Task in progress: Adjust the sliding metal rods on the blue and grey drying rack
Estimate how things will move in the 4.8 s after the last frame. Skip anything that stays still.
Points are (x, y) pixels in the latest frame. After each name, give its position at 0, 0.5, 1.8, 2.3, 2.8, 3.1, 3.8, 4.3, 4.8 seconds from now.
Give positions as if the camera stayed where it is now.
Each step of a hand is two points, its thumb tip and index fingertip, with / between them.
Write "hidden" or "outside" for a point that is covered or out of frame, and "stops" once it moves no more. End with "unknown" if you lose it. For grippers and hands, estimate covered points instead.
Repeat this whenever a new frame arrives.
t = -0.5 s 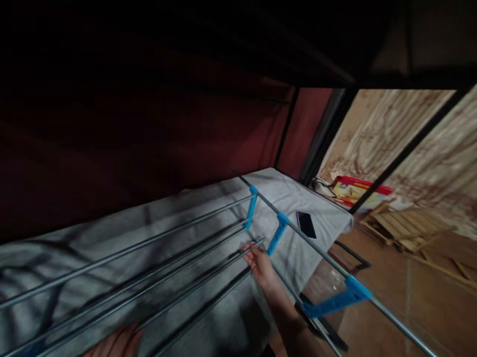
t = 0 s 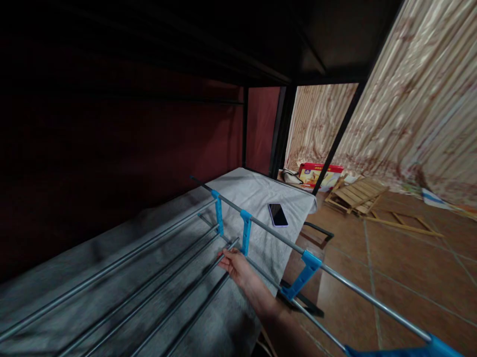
grey metal rod: (186, 295) (164, 319) (142, 340) (142, 335) (154, 324) (161, 322) (158, 332) (159, 334) (159, 330)
right hand: (223, 251)/(226, 253) (223, 251)/(226, 251) (193, 288)/(197, 285) (197, 281)/(201, 280) (201, 281)/(202, 279) (203, 279)/(204, 275) (185, 303)/(185, 301) (188, 304)/(186, 299) (204, 286)/(201, 282)

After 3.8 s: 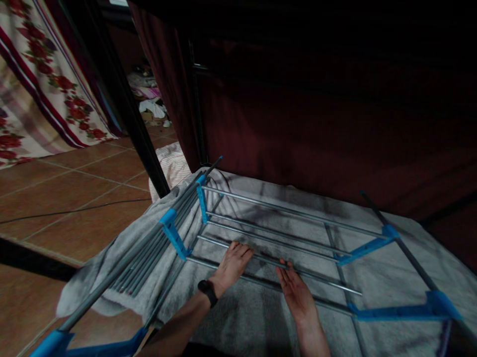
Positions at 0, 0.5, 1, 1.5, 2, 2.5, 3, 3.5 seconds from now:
grey metal rod: (270, 261) (269, 262) (269, 260) (260, 255) (248, 250) (262, 253) (264, 254) (271, 258)
left hand: (246, 257)/(255, 257) (254, 261)/(261, 259) (248, 260)/(257, 259) (243, 253)/(251, 252) (227, 245)/(231, 241) (224, 243)/(228, 240) (205, 237)/(208, 232) (206, 232)/(206, 229)
right hand: (290, 268)/(290, 266) (289, 270)/(291, 266) (305, 276)/(306, 270) (305, 273)/(307, 270) (331, 273)/(332, 272) (341, 276)/(345, 278) (344, 282)/(346, 280) (343, 280)/(346, 281)

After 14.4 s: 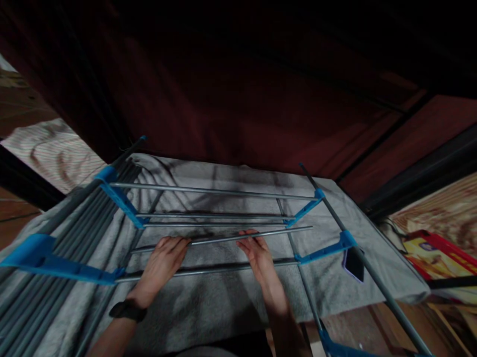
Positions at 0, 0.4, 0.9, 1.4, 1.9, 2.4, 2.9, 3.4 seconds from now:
grey metal rod: (222, 239) (286, 219) (216, 207) (218, 246) (211, 244) (216, 242) stops
left hand: (185, 249)/(192, 242) (181, 244)/(185, 225) (179, 246)/(188, 237) (192, 257)/(207, 242) (173, 251)/(186, 244) (175, 252)/(184, 245) (180, 250)/(181, 245) (184, 252)/(186, 248)
right hand: (250, 238)/(249, 234) (284, 223)/(283, 214) (239, 225)/(231, 212) (215, 251)/(205, 245) (265, 244)/(271, 233) (279, 241)/(281, 240) stops

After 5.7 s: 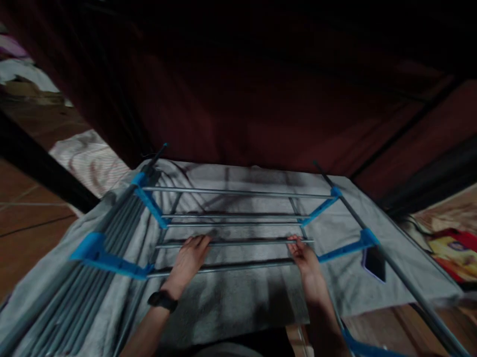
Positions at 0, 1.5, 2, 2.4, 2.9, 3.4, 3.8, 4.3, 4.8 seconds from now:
grey metal rod: (236, 243) (243, 247) (244, 246) (244, 247) (238, 246) (238, 240) (237, 237) (324, 211) (238, 209)
left hand: (208, 245)/(212, 243) (212, 251)/(214, 250) (210, 252)/(214, 249) (209, 252)/(214, 247) (210, 251)/(212, 247) (210, 250)/(212, 245) (207, 248)/(210, 241) (202, 244)/(207, 230) (200, 248)/(209, 241)

